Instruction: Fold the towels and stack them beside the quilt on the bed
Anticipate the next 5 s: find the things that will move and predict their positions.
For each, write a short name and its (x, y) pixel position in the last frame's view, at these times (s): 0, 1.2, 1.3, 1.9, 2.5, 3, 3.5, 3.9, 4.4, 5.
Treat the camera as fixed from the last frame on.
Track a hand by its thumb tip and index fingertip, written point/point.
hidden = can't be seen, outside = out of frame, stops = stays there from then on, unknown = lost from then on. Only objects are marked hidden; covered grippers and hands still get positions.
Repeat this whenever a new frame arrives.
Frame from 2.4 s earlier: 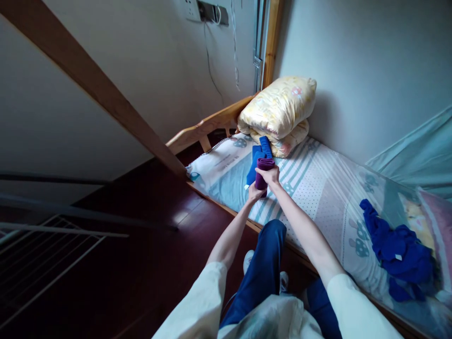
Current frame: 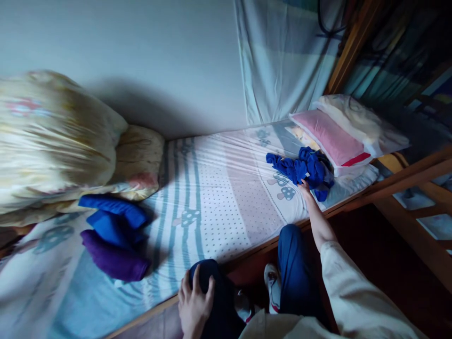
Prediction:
blue towel with white tag: (305, 173) (279, 292) (281, 297) outside outside outside outside outside outside outside
left hand: (209, 276)/(197, 266) outside/(297, 328) outside/(295, 328) outside outside outside outside outside/(196, 320) outside outside
right hand: (297, 181)/(297, 177) outside outside outside outside outside outside outside outside/(430, 285) (405, 264)/(389, 244)

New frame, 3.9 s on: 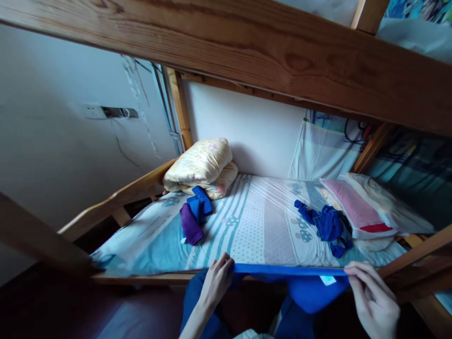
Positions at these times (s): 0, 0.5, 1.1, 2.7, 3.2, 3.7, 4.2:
blue towel with white tag: (293, 281) (282, 280) (263, 264) (262, 229) (265, 217) (259, 240) (260, 244)
left hand: (227, 268)/(234, 263) (197, 258)/(202, 254) (150, 266)/(161, 258) unknown
right hand: (353, 272)/(343, 273) (376, 261)/(369, 258) (367, 262)/(365, 259) (330, 218)/(326, 217) (317, 228)/(313, 227) unknown

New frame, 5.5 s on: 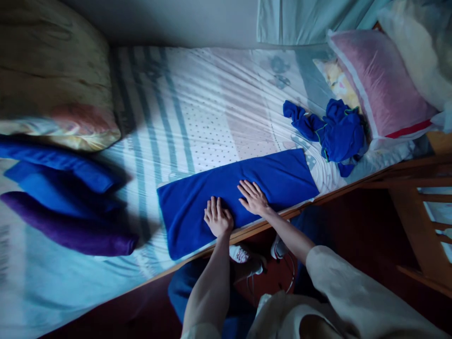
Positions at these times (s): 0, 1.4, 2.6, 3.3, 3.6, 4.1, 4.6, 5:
left hand: (223, 209)/(218, 197) (224, 208)/(219, 195) (225, 208)/(219, 196) (228, 206)/(218, 194) (207, 217)/(203, 204) (215, 212)/(210, 197) (199, 194)/(189, 180) (191, 194)/(177, 183)
right hand: (240, 198)/(237, 184) (300, 148)/(300, 144) (242, 192)/(242, 178) (233, 198)/(231, 184) stops

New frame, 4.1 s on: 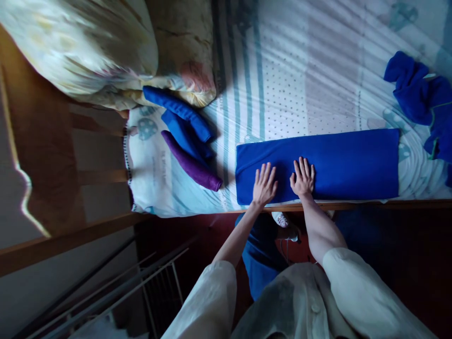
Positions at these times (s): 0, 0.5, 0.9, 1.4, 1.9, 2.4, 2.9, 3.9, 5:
blue towel with white tag: (317, 168) (317, 168) (317, 168) (317, 168) (317, 168) (317, 168) (317, 168) (317, 168) (338, 185)
left hand: (276, 181)/(274, 166) (265, 161)/(260, 147) (260, 160)/(251, 147) (286, 179)/(284, 166) (287, 179)/(285, 165) (286, 179)/(285, 165) (287, 179)/(285, 165) (288, 179)/(285, 165) (296, 157)/(295, 155)
right hand: (293, 174)/(293, 160) (293, 175)/(293, 160) (293, 175)/(293, 160) (293, 174)/(293, 160) (315, 167)/(314, 153) (363, 142)/(370, 129) (375, 133)/(389, 127) (310, 191)/(313, 202) (308, 192)/(309, 196)

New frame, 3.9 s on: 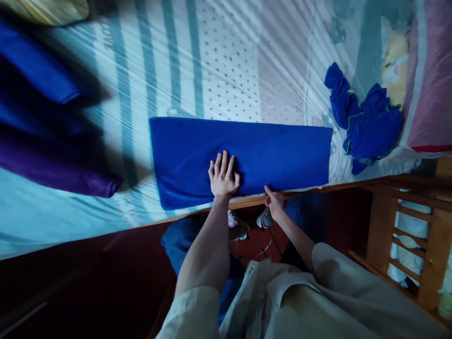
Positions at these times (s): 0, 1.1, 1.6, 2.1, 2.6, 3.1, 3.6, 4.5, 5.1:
blue towel with white tag: (242, 160) (260, 160) (261, 160) (270, 165) (272, 207) (319, 279) outside outside (300, 206)
left hand: (238, 171)/(234, 155) (249, 147)/(247, 144) (270, 133)/(272, 128) (281, 138)/(275, 136) (290, 170)/(275, 165) unknown
right hand: (264, 184)/(266, 195) (261, 185)/(262, 189) (262, 186)/(261, 191) (269, 194)/(273, 197) (305, 233)/(300, 228) (399, 278)/(382, 251) unknown

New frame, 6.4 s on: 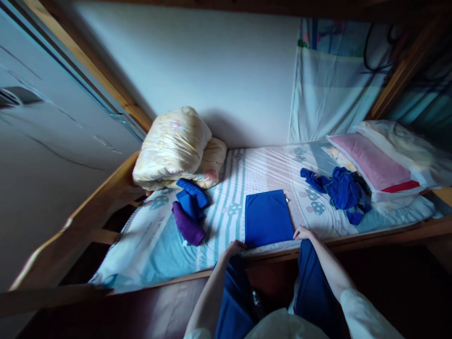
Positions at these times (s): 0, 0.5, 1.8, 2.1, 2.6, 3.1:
left hand: (244, 250)/(247, 249) (247, 239)/(248, 237) (247, 199)/(246, 198) (247, 198)/(245, 197) (258, 206)/(254, 199) (254, 210)/(249, 203)
right hand: (296, 240)/(293, 239) (290, 230)/(288, 229) (281, 195)/(279, 193) (281, 193)/(278, 190) (269, 204)/(269, 196) (273, 197)/(274, 189)

